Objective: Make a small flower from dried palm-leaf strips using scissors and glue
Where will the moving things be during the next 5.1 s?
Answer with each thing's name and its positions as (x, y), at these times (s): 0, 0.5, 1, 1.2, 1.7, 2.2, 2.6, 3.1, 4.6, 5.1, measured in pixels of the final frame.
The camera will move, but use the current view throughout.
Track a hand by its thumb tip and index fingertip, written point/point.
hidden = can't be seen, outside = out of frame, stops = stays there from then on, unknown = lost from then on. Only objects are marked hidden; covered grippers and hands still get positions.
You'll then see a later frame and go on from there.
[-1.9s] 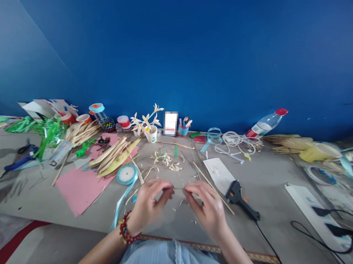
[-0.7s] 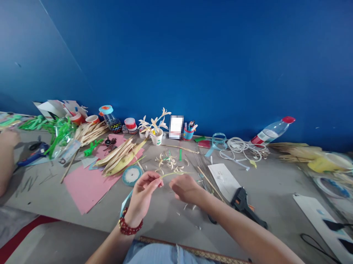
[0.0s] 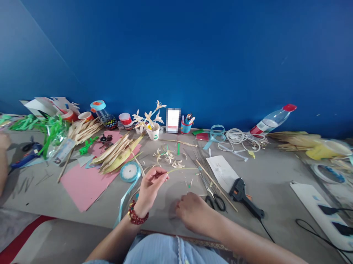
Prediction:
thin pale palm-leaf strip: (181, 169) (182, 172) (187, 175) (188, 176) (192, 172) (192, 170) (191, 163) (174, 163) (197, 174) (199, 203)
short thin wire stem: hidden hidden (180, 192) (179, 192) (179, 186) (179, 185) (180, 184) (179, 184) (183, 194) (183, 195)
left hand: (166, 174)/(166, 174) (166, 176)/(166, 177) (172, 178)/(172, 179) (173, 178)/(172, 180) (175, 178)/(174, 178) (178, 179)/(176, 179) (178, 179)/(177, 179) (178, 180)/(177, 180) (185, 188)/(188, 191) (184, 187)/(182, 190)
right hand: (185, 214)/(182, 216) (185, 204)/(184, 204) (186, 195)/(184, 198) (184, 194)/(182, 197) (183, 191)/(180, 192) (182, 189)/(180, 192) (183, 190)/(180, 192) (181, 189)/(180, 192) (189, 180)/(191, 185) (189, 190)/(186, 191)

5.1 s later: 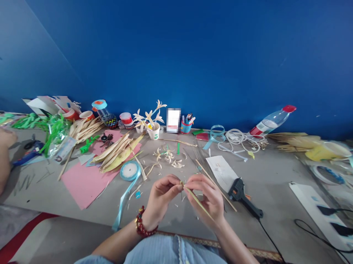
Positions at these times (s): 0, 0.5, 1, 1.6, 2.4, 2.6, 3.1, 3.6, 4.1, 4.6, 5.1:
thin pale palm-leaf strip: (198, 202) (195, 186) (198, 186) (198, 188) (190, 164) (182, 161) (186, 162) (184, 163) (183, 161) (186, 183) (184, 190)
left hand: (183, 186)/(181, 188) (182, 186)/(184, 190) (183, 189)/(183, 191) (184, 189)/(183, 192) (178, 183)/(177, 182) (177, 182)/(178, 181) (175, 180)/(177, 184) (175, 181)/(179, 186) (173, 182)/(177, 182) (176, 184)/(179, 183) (183, 188)/(184, 192)
right hand: (188, 189)/(185, 189) (189, 186)/(187, 185) (188, 183)/(186, 187) (189, 184)/(187, 187) (184, 196)/(181, 196) (185, 196)/(182, 196) (187, 199)/(183, 202) (186, 200)/(182, 203) (185, 199)/(182, 202) (187, 199)/(183, 203) (188, 198)/(186, 203)

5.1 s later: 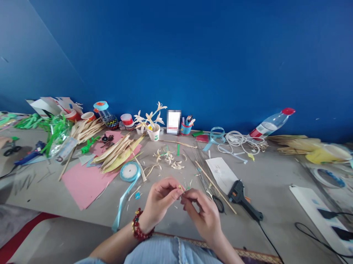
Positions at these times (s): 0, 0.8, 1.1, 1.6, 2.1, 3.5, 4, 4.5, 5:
thin pale palm-leaf strip: (183, 191) (182, 186) (183, 186) (186, 191) (187, 196) (190, 191) (189, 189) (190, 189) (187, 191)
short thin wire stem: (182, 194) (183, 190) (184, 188) (187, 193) (187, 198) (189, 194) (185, 195) (187, 189) (186, 194)
left hand: (182, 188)/(183, 193) (182, 188)/(183, 191) (181, 185)/(184, 190) (183, 191)/(187, 194) (186, 197)/(185, 199) (190, 194)/(188, 199) (183, 193)/(189, 192) (184, 190)/(188, 191) (186, 189)/(184, 194)
right hand: (187, 199)/(185, 204) (185, 196)/(183, 199) (185, 195)/(184, 197) (184, 195)/(185, 198) (192, 192)/(189, 194) (191, 190)/(192, 195) (193, 185)/(194, 189) (193, 184)/(194, 188) (191, 185)/(192, 191)

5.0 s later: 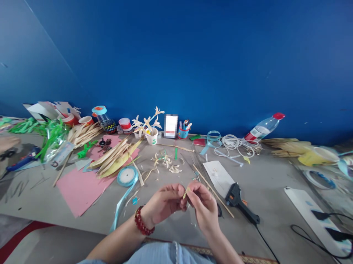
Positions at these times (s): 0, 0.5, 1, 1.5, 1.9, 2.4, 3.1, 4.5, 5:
thin pale palm-leaf strip: (185, 195) (182, 197) (187, 191) (187, 191) (175, 203) (174, 203) (176, 198) (179, 199) (172, 208)
short thin wire stem: (184, 198) (180, 201) (179, 194) (184, 190) (181, 197) (179, 199) (178, 199) (176, 205) (180, 200)
left hand: (183, 192)/(182, 197) (180, 199)/(179, 200) (181, 199)/(181, 190) (182, 189)/(183, 194) (182, 191)/(180, 196) (180, 196)/(181, 199) (178, 202)/(177, 199) (183, 192)/(182, 199) (183, 194)/(181, 201)

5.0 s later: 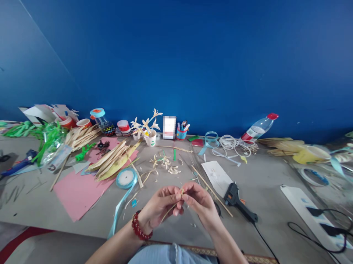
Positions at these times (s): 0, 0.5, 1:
thin pale palm-leaf strip: (172, 208) (177, 203) (169, 216)
left hand: (182, 194)/(180, 201) (182, 195)/(180, 201) (179, 202)/(178, 207)
right hand: (185, 195)/(184, 194) (185, 195)/(184, 197) (184, 200)/(183, 201)

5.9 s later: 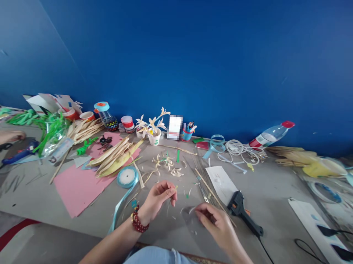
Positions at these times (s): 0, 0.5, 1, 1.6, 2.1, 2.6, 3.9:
short thin wire stem: (173, 197) (172, 200) (171, 199) (171, 200) (172, 199) (177, 202) (178, 204)
black hot glue gun: (241, 209) (244, 211) (242, 208) (251, 206) (240, 209) (220, 217) (209, 221)
left hand: (176, 188)/(174, 194) (175, 188)/(173, 194) (175, 188)/(173, 193) (175, 188)/(173, 193) (179, 189)/(176, 196) (180, 190)/(178, 198) (182, 193)/(180, 200)
right hand: (197, 211)/(196, 216) (246, 216)/(248, 205) (246, 218)/(246, 212) (251, 215)/(253, 208) (246, 216)/(230, 214) (213, 219)/(207, 223) (202, 222)/(201, 220)

